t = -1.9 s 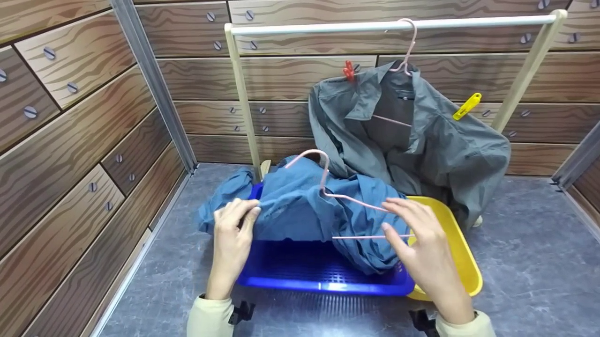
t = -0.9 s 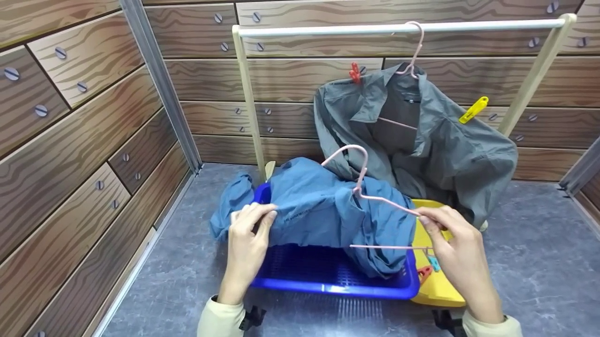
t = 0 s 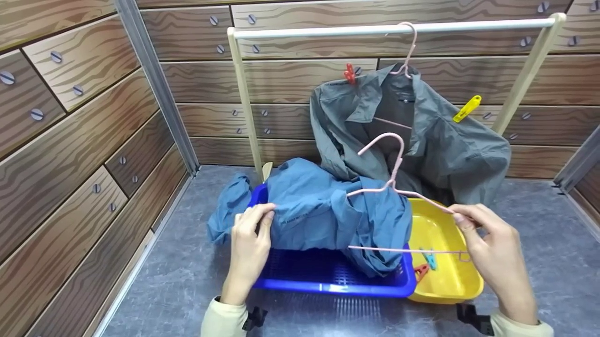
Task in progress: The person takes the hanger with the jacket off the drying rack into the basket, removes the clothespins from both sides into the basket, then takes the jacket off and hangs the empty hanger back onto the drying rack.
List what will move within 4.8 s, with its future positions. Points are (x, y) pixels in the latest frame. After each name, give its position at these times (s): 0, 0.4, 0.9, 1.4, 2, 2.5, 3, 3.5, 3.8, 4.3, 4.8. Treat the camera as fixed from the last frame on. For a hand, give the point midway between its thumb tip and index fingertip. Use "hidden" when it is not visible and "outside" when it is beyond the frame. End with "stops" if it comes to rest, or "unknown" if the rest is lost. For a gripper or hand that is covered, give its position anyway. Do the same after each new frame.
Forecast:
pink wire hanger: (389, 206) (383, 205) (369, 211) (376, 207) (378, 205) (376, 203) (382, 202) (390, 203) (386, 204) (389, 204) (398, 194)
left hand: (286, 213) (293, 209) (315, 218) (297, 212) (279, 207) (308, 213) (301, 215) (294, 221) (285, 213) (279, 213) (296, 228)
right hand: (454, 216) (446, 216) (436, 219) (444, 216) (448, 215) (444, 215) (455, 214) (465, 216) (462, 218) (467, 219) (474, 213)

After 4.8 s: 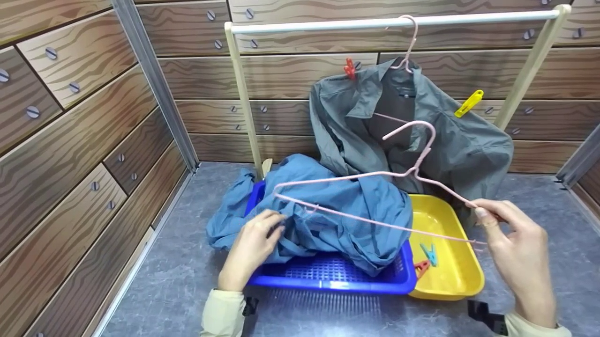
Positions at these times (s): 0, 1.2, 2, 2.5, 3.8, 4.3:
pink wire hanger: (398, 190) (388, 195) (382, 196) (381, 198) (370, 183) (367, 128)
left hand: (296, 225) (270, 204) (251, 137) (261, 125) stops
right hand: (475, 210) (465, 211) (459, 210) (456, 212) (446, 202) (438, 143)

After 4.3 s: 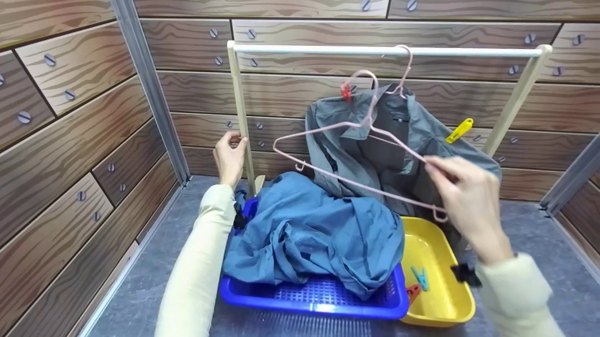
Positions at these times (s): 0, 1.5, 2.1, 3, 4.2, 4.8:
pink wire hanger: (363, 150) (336, 107) (333, 112) (327, 122) stops
left hand: (255, 143) (255, 144) (255, 145) (254, 147) (241, 208) (245, 231)
right hand: (431, 168) (391, 117) (388, 128) (384, 144) (385, 222) (382, 221)

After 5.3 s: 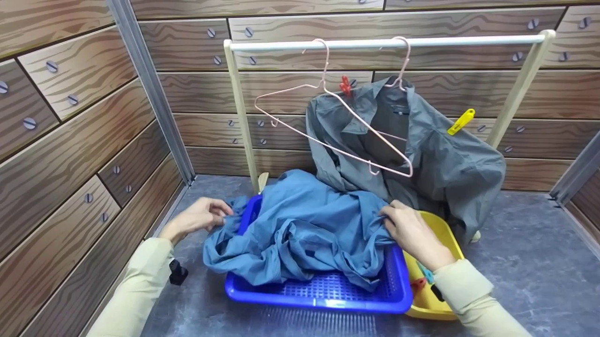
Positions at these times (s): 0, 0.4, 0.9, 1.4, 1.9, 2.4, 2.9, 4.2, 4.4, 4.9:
blue jacket: (309, 230) (309, 230) (313, 230) (320, 230) (325, 230) (325, 231) (323, 236) (320, 235) (321, 235) (326, 233)
left hand: (239, 223) (242, 204) (272, 204) (283, 216) (284, 224) stops
right hand: (388, 220) (392, 219) (390, 212) (395, 206) (409, 198) (410, 202) (399, 219) (390, 212) (394, 208) (395, 198)

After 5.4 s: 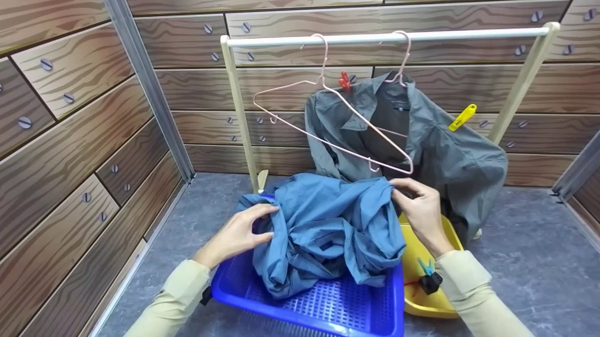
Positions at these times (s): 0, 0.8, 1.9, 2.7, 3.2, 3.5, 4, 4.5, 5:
left hand: (286, 224) (275, 236) (285, 231) (291, 227) (289, 227) (278, 223) (261, 208) (270, 205) (281, 196)
right hand: (395, 190) (394, 194) (374, 199) (373, 228) (369, 250) (373, 242) (381, 213) (374, 203) (368, 198)

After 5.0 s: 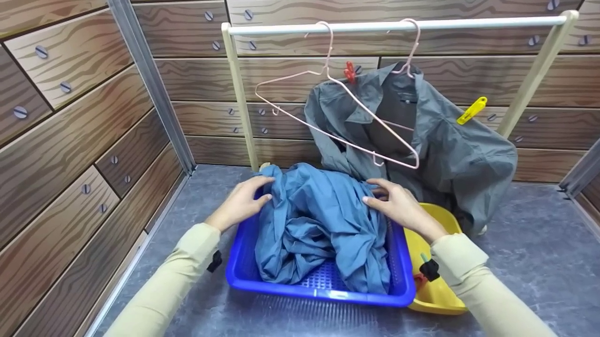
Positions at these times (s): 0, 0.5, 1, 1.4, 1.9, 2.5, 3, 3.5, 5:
left hand: (283, 190) (305, 188) (305, 192) (300, 191) (296, 189) (293, 179) (291, 201) (289, 238) (270, 207)
right hand: (372, 193) (363, 192) (354, 197) (361, 195) (365, 195) (370, 187) (378, 201) (384, 237) (394, 221)

